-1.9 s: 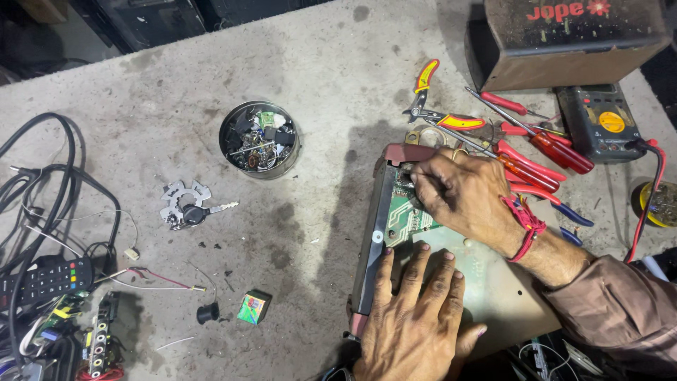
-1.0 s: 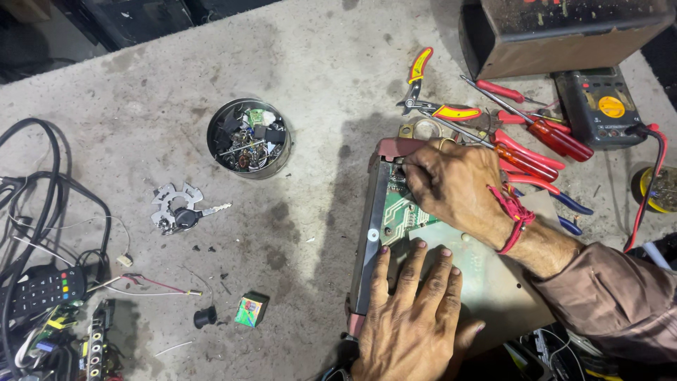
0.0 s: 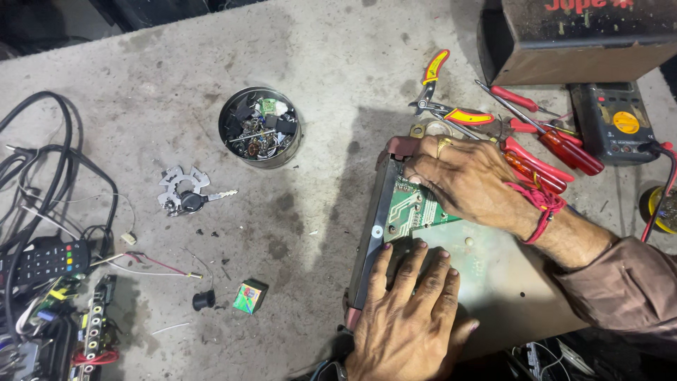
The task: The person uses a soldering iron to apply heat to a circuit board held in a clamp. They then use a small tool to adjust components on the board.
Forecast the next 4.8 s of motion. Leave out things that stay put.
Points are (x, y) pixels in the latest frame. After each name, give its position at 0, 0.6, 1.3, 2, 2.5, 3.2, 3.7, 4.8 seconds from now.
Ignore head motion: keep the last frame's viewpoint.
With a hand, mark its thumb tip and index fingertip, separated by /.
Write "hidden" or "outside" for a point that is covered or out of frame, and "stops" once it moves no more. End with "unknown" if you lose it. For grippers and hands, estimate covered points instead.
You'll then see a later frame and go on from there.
open maroon-edged device with green circuit board: (413, 228) (413, 228) (413, 228) (416, 226) (414, 230) (408, 238) (408, 237) (414, 241)
left hand: (473, 329)/(451, 273) (474, 328)/(453, 274) (475, 326)/(445, 270) (471, 314)/(435, 256) (452, 284)/(403, 235) (447, 283)/(396, 241) (449, 283)/(394, 237) (448, 277)/(394, 234)
right hand: (415, 183)/(410, 166) (429, 179)/(408, 169) (424, 177)/(407, 165) (421, 171)/(410, 166) (417, 171)/(414, 167) (416, 165)/(411, 165) (423, 161)/(416, 161) (414, 173)/(412, 156)

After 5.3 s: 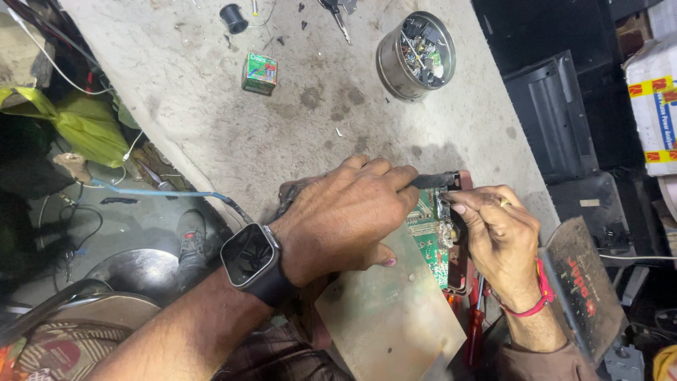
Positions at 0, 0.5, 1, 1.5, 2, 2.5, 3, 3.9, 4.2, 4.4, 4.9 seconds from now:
right hand: (454, 203)/(454, 194) (451, 199)/(454, 194) (452, 196)/(479, 201) (453, 197)/(484, 204) (453, 200)/(488, 207) (454, 195)/(484, 196) (456, 202)/(484, 200) (455, 195)/(484, 196) (453, 198)/(481, 198) (454, 198)/(483, 197) (456, 193)/(487, 192)

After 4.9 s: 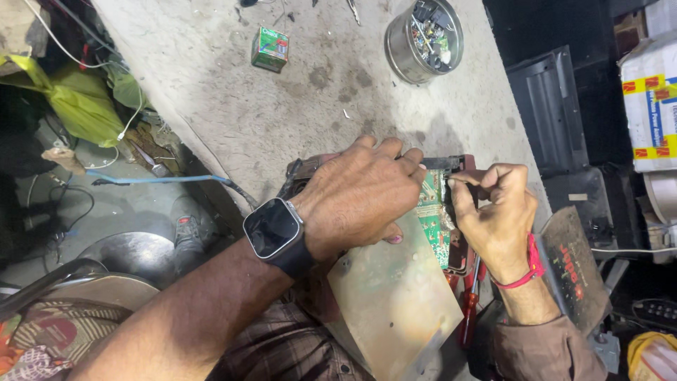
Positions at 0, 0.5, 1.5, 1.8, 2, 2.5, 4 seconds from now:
right hand: (459, 177)/(491, 175) (460, 176)/(492, 173) (458, 177)/(491, 176) (458, 177)/(489, 176) (458, 176)/(488, 173) (456, 176)/(487, 173) (456, 189)/(477, 184)

